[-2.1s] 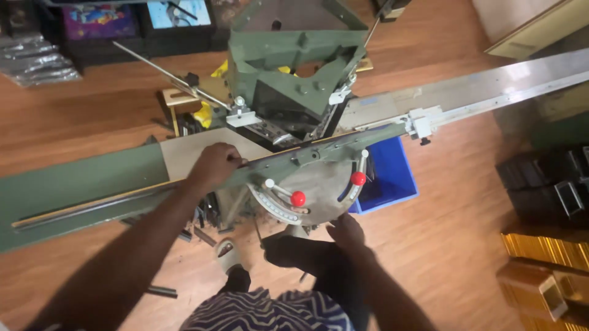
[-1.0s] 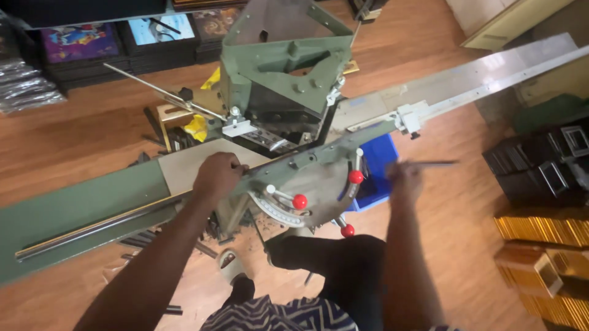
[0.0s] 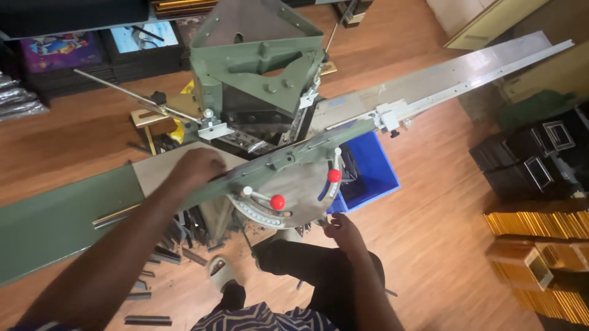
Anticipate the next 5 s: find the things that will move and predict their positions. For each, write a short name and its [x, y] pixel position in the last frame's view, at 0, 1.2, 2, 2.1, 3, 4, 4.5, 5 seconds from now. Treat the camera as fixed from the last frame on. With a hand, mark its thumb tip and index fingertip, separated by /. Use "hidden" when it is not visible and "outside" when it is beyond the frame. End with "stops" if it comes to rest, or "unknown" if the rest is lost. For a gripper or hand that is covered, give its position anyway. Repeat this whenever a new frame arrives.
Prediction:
long black and gold moulding strip: [230, 173] [229, 170] [229, 170] [229, 170] [228, 172] [195, 179] [190, 178] [191, 184]
short black and gold moulding piece: hidden hidden hidden hidden hidden [314, 133] [371, 130] [390, 182]
lever with red ball knob: [335, 222] [347, 192] [350, 178] [350, 178] [351, 174] [332, 222] stops
green mitre cutter blade head: [262, 85] [268, 111] [271, 109] [271, 112] [269, 115] [266, 87] stops
left hand: [223, 170]/[225, 166] [219, 169]/[222, 169] [219, 169]/[221, 168] [220, 168]/[221, 168] [219, 168]/[220, 170] [232, 157]/[221, 166] [226, 158]/[219, 162] [191, 176]/[190, 171]
right hand: [325, 228]/[332, 215] [333, 190]/[336, 189] [336, 181]/[339, 179] [336, 180]/[340, 179] [336, 175]/[339, 172] [337, 137]/[327, 121] [353, 129]/[352, 125] [369, 189]/[372, 184]

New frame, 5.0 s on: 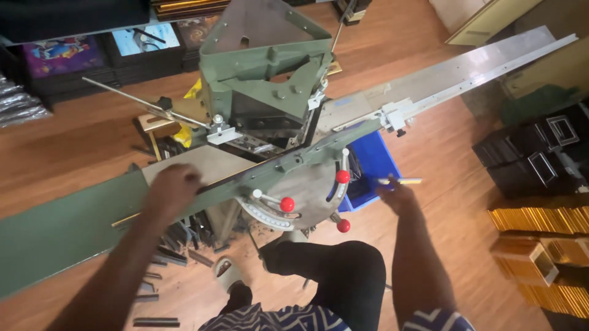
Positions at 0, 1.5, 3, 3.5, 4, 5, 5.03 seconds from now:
long black and gold moulding strip: [202, 188] [265, 164] [273, 159] [272, 158] [272, 161] [244, 172] [244, 170]
lever with red ball knob: [343, 225] [349, 210] [360, 182] [358, 183] [359, 177] [336, 234] [336, 234]
green mitre cutter blade head: [274, 92] [279, 97] [277, 113] [278, 103] [277, 118] [272, 91] [272, 91]
left hand: [202, 181]/[200, 176] [231, 176]/[232, 173] [232, 175]/[235, 175] [232, 174]/[234, 173] [231, 177]/[233, 174] [239, 167]/[230, 174] [238, 166]/[229, 173]
right hand: [379, 189]/[381, 183] [333, 201]/[342, 201] [344, 182]/[349, 180] [341, 182]/[350, 182] [342, 178]/[348, 176] [365, 153]/[366, 132] [361, 146]/[359, 123]

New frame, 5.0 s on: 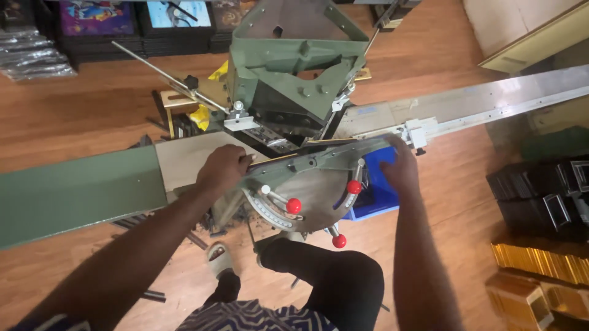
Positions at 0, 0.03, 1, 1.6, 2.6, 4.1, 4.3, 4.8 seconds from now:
long black and gold moulding strip: [258, 164] [257, 162] [262, 164] [289, 155] hidden hidden hidden hidden
short black and gold moulding piece: [331, 142] [331, 142] [379, 226] hidden hidden hidden hidden hidden
lever with red ball knob: [339, 241] [339, 241] [339, 241] [339, 241] [340, 246] [361, 212] stops
green mitre cutter blade head: [300, 88] [300, 88] [300, 88] [300, 88] [300, 88] [279, 90] [282, 90] [286, 91]
left hand: [253, 159]/[243, 164] [252, 158]/[242, 163] [253, 160]/[245, 163] [261, 162]/[266, 159] [359, 129]/[358, 129] stops
right hand: [383, 163]/[387, 142] [380, 156]/[382, 132] [378, 216]/[380, 210] [370, 227]/[365, 220] [327, 238]/[341, 221] [350, 200]/[353, 197] stops

